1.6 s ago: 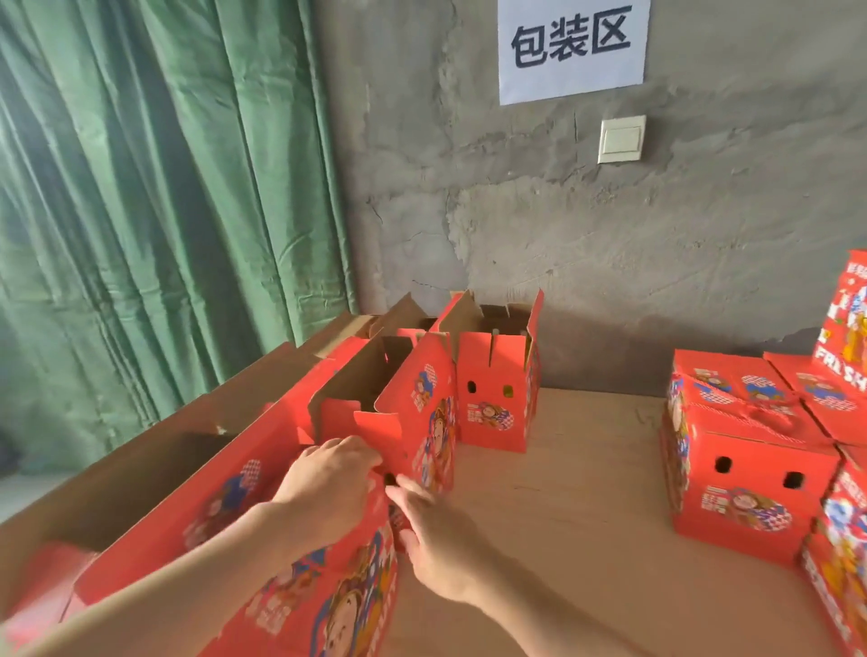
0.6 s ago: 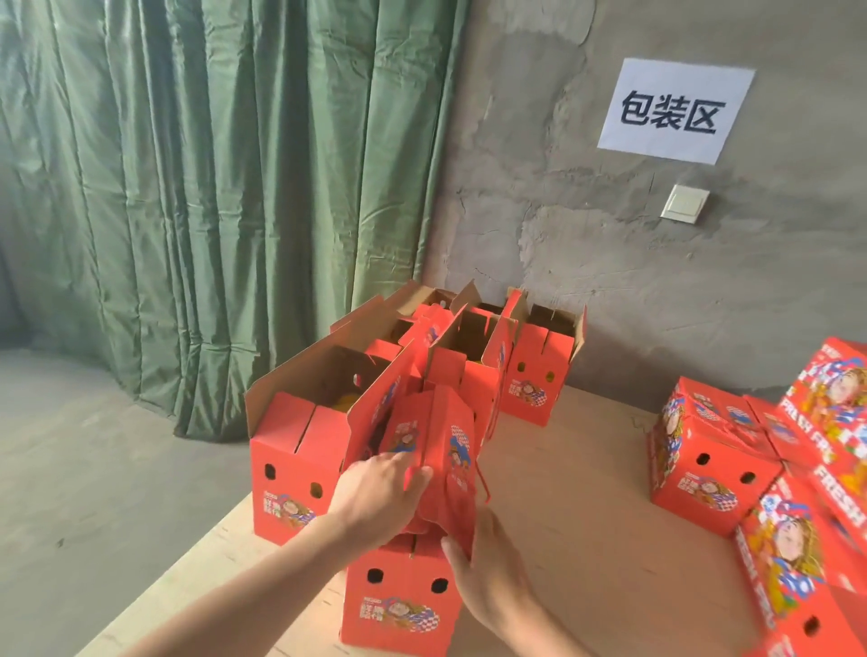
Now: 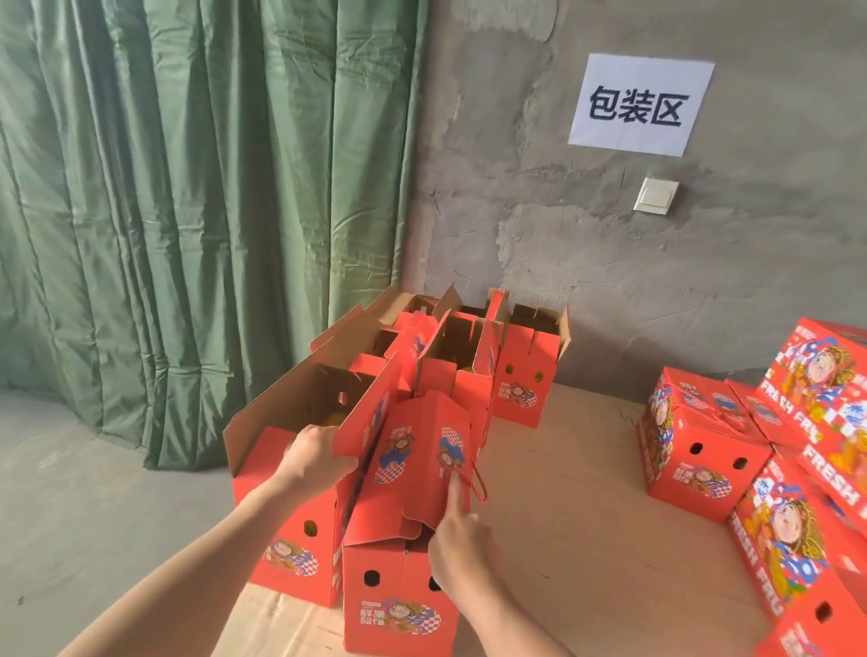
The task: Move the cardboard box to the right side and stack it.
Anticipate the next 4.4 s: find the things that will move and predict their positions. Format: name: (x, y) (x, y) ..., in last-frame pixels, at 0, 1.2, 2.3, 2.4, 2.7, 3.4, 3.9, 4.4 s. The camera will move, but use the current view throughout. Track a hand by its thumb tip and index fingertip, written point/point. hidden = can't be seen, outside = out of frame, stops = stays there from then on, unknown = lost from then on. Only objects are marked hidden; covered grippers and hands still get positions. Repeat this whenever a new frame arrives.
red cardboard fruit box: (410, 522) outside outside outside hidden hidden hidden hidden
red cardboard fruit box: (309, 481) outside outside outside stops
red cardboard fruit box: (458, 368) (458, 368) (458, 368) (458, 368) (458, 368) (461, 404) (455, 435) (412, 538)
red cardboard fruit box: (377, 345) (377, 345) (377, 345) (377, 345) (377, 345) (381, 389) (369, 405) (294, 511)
left hand: (351, 462)/(346, 461) outside outside/(602, 634) (661, 655)/(635, 612) (506, 546)/(506, 520) (388, 400)/(369, 396) (372, 408)/(356, 420) (266, 509)/(251, 546)
right hand: (453, 522)/(463, 462) outside outside outside (537, 576)/(568, 599) (450, 447)/(430, 418) (447, 501)/(431, 487) outside

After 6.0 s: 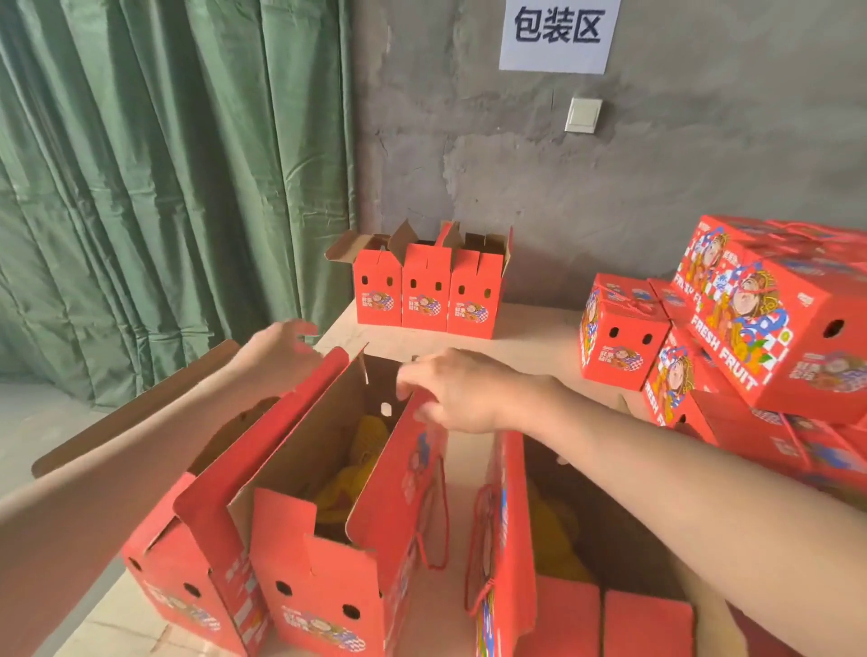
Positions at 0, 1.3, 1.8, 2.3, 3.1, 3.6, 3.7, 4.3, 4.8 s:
red cardboard fruit box: (349, 512) (510, 451) stops
red cardboard fruit box: (203, 522) outside stops
left hand: (321, 356)/(329, 333) outside/(786, 625) (812, 610)/(796, 549) (750, 572)/(804, 582) (769, 546)/(826, 561) (769, 526)/(790, 536) (772, 540)/(771, 531) (780, 584)/(809, 588) (763, 582)/(796, 597)
right hand: (414, 409)/(399, 397) outside/(860, 551) outside outside outside outside outside outside outside

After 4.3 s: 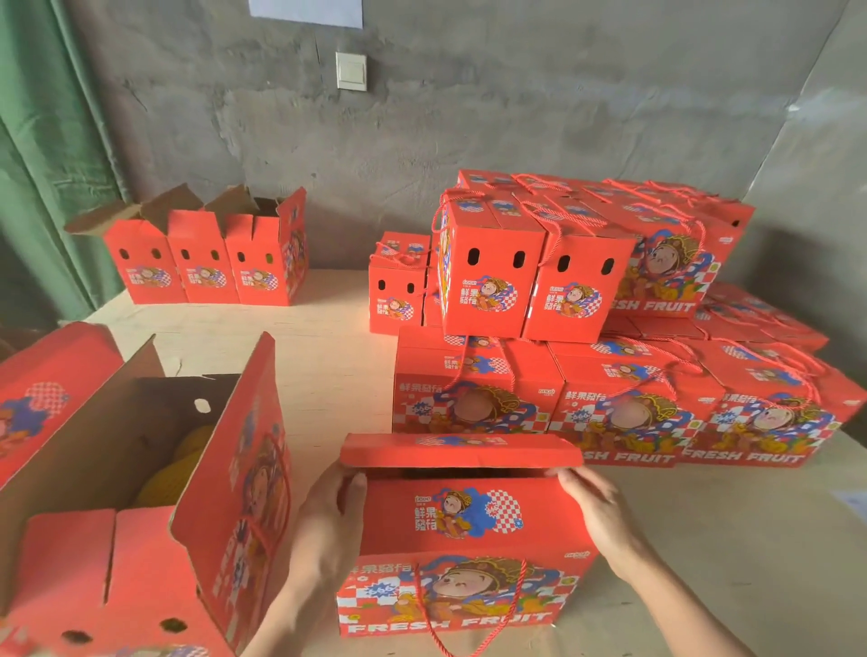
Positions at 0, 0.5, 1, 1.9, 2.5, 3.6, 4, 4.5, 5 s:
left hand: (356, 471)/(373, 469) (353, 473)/(370, 479) (350, 476)/(357, 431) (407, 474)/(383, 415) (407, 468)/(394, 417) (442, 476)/(424, 412) (435, 477)/(425, 417) (426, 478)/(412, 425) (399, 493)/(378, 449)
right hand: (559, 471)/(544, 472) (554, 471)/(546, 478) (558, 478)/(545, 434) (536, 469)/(520, 440) (534, 467)/(518, 441) (508, 472)/(485, 445) (510, 469)/(487, 445) (517, 484)/(492, 457) (526, 474)/(505, 458)

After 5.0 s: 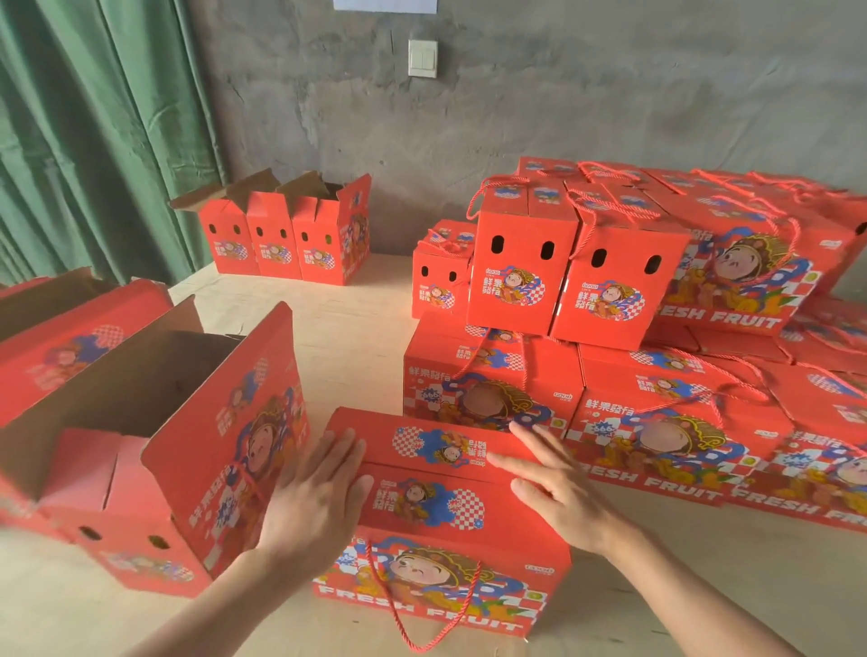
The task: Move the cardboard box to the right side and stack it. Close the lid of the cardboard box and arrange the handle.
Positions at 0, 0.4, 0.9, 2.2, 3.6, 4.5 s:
red cardboard fruit box: (436, 522) (421, 533) (441, 551) (377, 519) (364, 345) (386, 309)
red cardboard fruit box: (176, 454) (176, 454) (176, 454) (176, 454) (191, 443) (190, 465)
left hand: (364, 469)/(362, 424) (320, 445)/(291, 416) (352, 486)/(334, 454) (362, 494)/(348, 453) (256, 337)/(277, 345) (195, 334)/(201, 308)
right hand: (508, 477)/(485, 455) (485, 507)/(474, 470) (468, 459)/(464, 449) (346, 330)/(336, 324) (355, 356)/(361, 320) (184, 333)/(254, 340)

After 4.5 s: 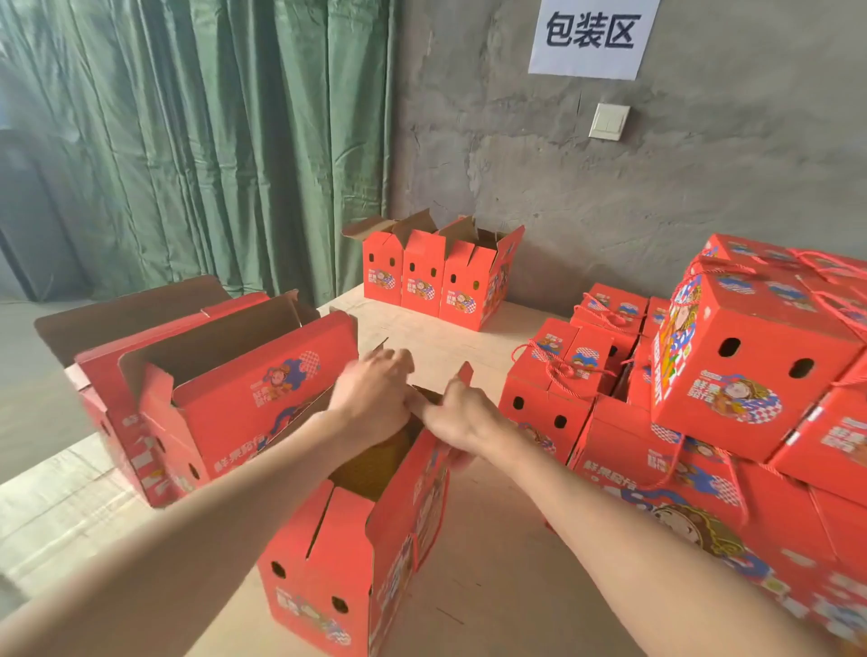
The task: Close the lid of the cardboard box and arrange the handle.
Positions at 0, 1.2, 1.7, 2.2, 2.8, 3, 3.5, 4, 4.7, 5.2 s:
red cardboard fruit box: (359, 515) (649, 656) outside outside (625, 655) (626, 656) outside (616, 647) outside outside
right hand: (399, 389)/(443, 400) (846, 577)/(837, 565) unknown

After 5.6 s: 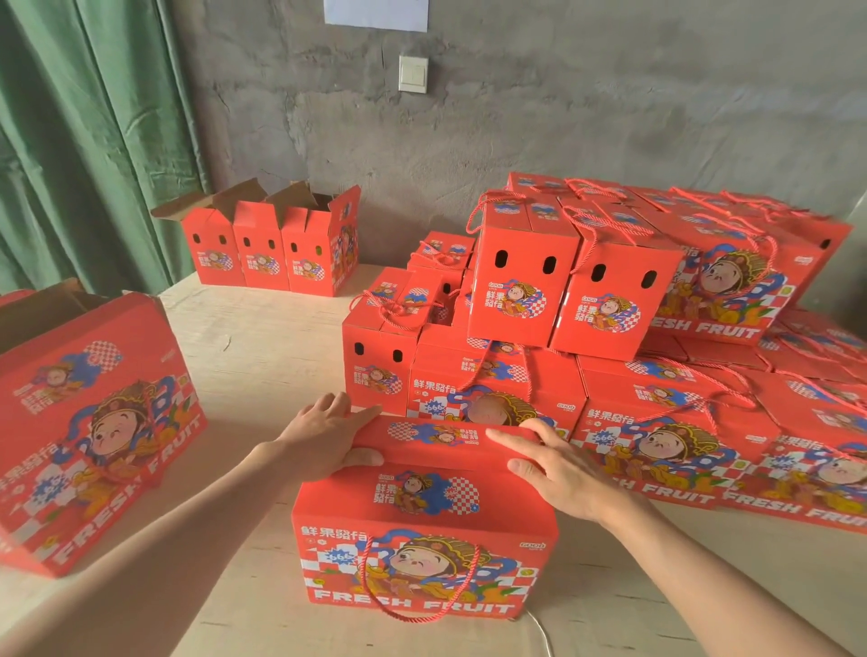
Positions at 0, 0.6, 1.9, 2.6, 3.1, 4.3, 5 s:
red cardboard fruit box: (423, 517) (423, 521) (425, 517) (425, 520) (381, 531) (386, 549) (284, 488)
left hand: (386, 455)/(379, 397) (384, 453)/(385, 404) (387, 448)/(397, 405) (419, 488)/(429, 446) (282, 512)/(304, 545) (295, 449)/(303, 440) (204, 376)/(221, 370)
right hand: (505, 459)/(487, 432) (508, 461)/(488, 425) (463, 466)/(440, 439) (493, 450)/(472, 427) (398, 505)/(432, 442) (344, 373)/(327, 374) (242, 244)/(214, 246)

